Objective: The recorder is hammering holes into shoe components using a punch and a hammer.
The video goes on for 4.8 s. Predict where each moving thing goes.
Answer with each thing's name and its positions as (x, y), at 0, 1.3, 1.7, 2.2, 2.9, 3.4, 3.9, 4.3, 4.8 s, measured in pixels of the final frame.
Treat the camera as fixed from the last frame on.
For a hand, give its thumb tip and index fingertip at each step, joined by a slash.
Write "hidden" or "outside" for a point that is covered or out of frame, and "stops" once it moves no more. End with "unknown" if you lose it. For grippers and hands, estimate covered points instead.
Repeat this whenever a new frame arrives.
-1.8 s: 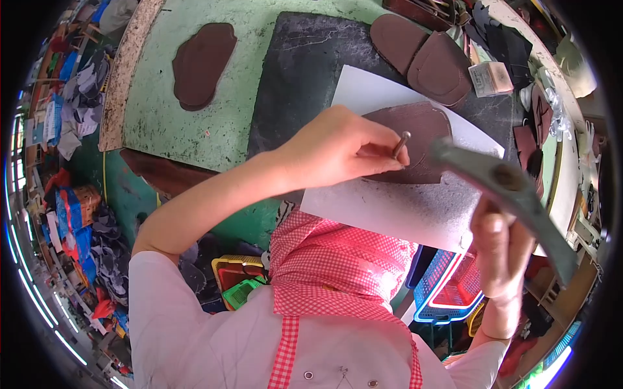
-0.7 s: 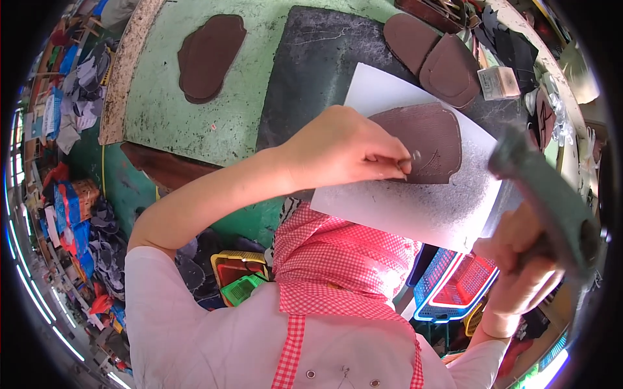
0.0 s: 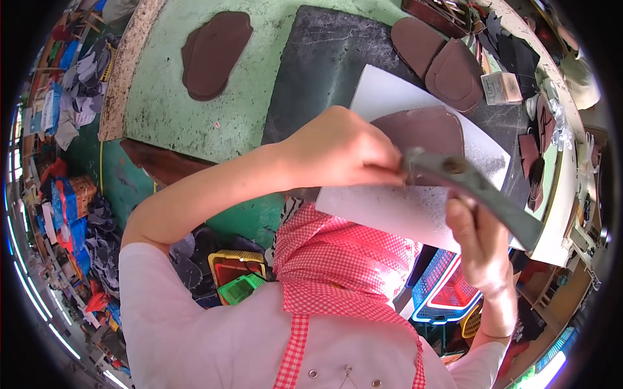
hammer with wooden handle: (465, 181) (519, 208) (535, 191) (486, 179) (480, 195) stops
thin metal punch: (403, 167) (407, 174) (397, 150) (369, 113) hidden hidden (511, 132) (459, 107) (457, 116)
left hand: (382, 173)/(384, 165) (386, 167)/(390, 162) (381, 169)/(386, 161) (374, 129)/(385, 129) unknown
right hand: (459, 214)/(454, 193) (478, 225)/(470, 206) (534, 233)/(495, 213) (482, 193)/(494, 183) unknown

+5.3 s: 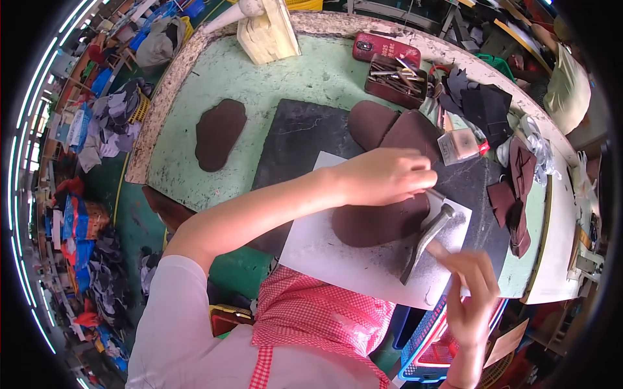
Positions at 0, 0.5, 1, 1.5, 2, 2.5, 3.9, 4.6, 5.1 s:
hammer with wooden handle: (433, 247) (433, 250) (479, 243) (456, 285) (452, 285) (496, 314) (482, 273) (483, 276) (502, 289)
thin metal punch: (433, 192) (483, 120) (426, 177) (411, 208) (424, 230) (437, 265) (420, 234) (412, 231) (416, 244)
left hand: (416, 195)/(417, 182) (480, 136)/(480, 131) (426, 190)/(428, 187) (411, 220)/(420, 213) (416, 248)/(421, 242) (418, 263)/(423, 256) (409, 252)/(412, 247) (404, 249)/(410, 242) (403, 254)/(407, 248)
right hand: (454, 286)/(447, 272) (432, 264)/(444, 247) (466, 253)/(461, 255) (443, 296)/(438, 297) (437, 297)/(432, 293) (462, 313)/(459, 304) (465, 295)/(461, 284) (466, 296)/(463, 285) (482, 314)/(476, 298)

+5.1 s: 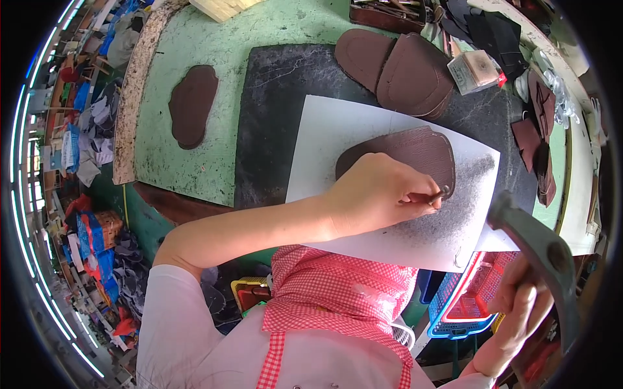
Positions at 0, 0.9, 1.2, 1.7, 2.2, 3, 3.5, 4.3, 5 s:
hammer with wooden handle: (545, 258) (544, 255) (526, 242) (549, 257) (549, 275) (530, 282) (475, 238) (520, 246) (535, 270)
thin metal punch: (439, 195) (429, 190) (422, 185) (418, 186) (414, 207) (407, 211) (397, 206) (388, 186) (383, 184)
left hand: (425, 209)/(429, 201) (418, 209)/(422, 200) (413, 211)/(418, 198) (409, 209)/(414, 201) (404, 215)/(408, 206) (391, 216)/(397, 207) (383, 215)/(386, 204) (377, 208)/(381, 199) (371, 206)/(378, 200)
right hand: (523, 288)/(513, 262) (521, 289)/(504, 267) (501, 269)/(496, 247) (509, 281)/(501, 261) (503, 296)/(497, 285) (486, 303)/(490, 276) (468, 273)/(468, 261) (487, 292)/(475, 265) (508, 339)/(490, 298)

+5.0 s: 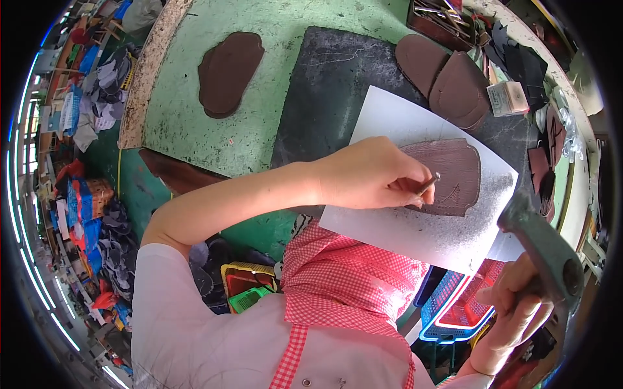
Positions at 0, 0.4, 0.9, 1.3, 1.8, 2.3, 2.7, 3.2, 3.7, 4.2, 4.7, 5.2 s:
hammer with wooden handle: (553, 267) (499, 236) (535, 249) (539, 234) (562, 282) (528, 241) (514, 227) (471, 223) (490, 173) (526, 170) (504, 259) (483, 267)
thin metal punch: (428, 184) (426, 189) (422, 181) (424, 181) (427, 193) (415, 176) (411, 163) (406, 189) (399, 164) (438, 122) (535, 95) (465, 188)
brown leather shoe piece: (436, 177) (436, 177) (436, 177) (436, 177) (436, 177) (436, 177) (436, 177) (436, 177) (432, 189) (452, 168) stops
left hand: (416, 203)/(421, 198) (413, 207)/(418, 198) (407, 200)/(410, 194) (406, 197)/(415, 192) (404, 206)/(410, 196) (400, 194)/(405, 189) (398, 186)/(403, 180) (390, 194)/(397, 186) (399, 182)/(402, 177) (453, 137)/(454, 131) (529, 113)/(531, 109) (458, 210)/(460, 205)
right hand: (538, 318)/(513, 293) (483, 265)/(484, 247) (500, 278)/(500, 249) (515, 273)/(493, 247) (527, 305)/(507, 296) (506, 274)/(498, 246) (491, 254)/(482, 239) (459, 248)/(463, 244) (473, 183)/(487, 160) (506, 173)/(510, 166) (491, 266)/(493, 269) (470, 277)/(470, 272)

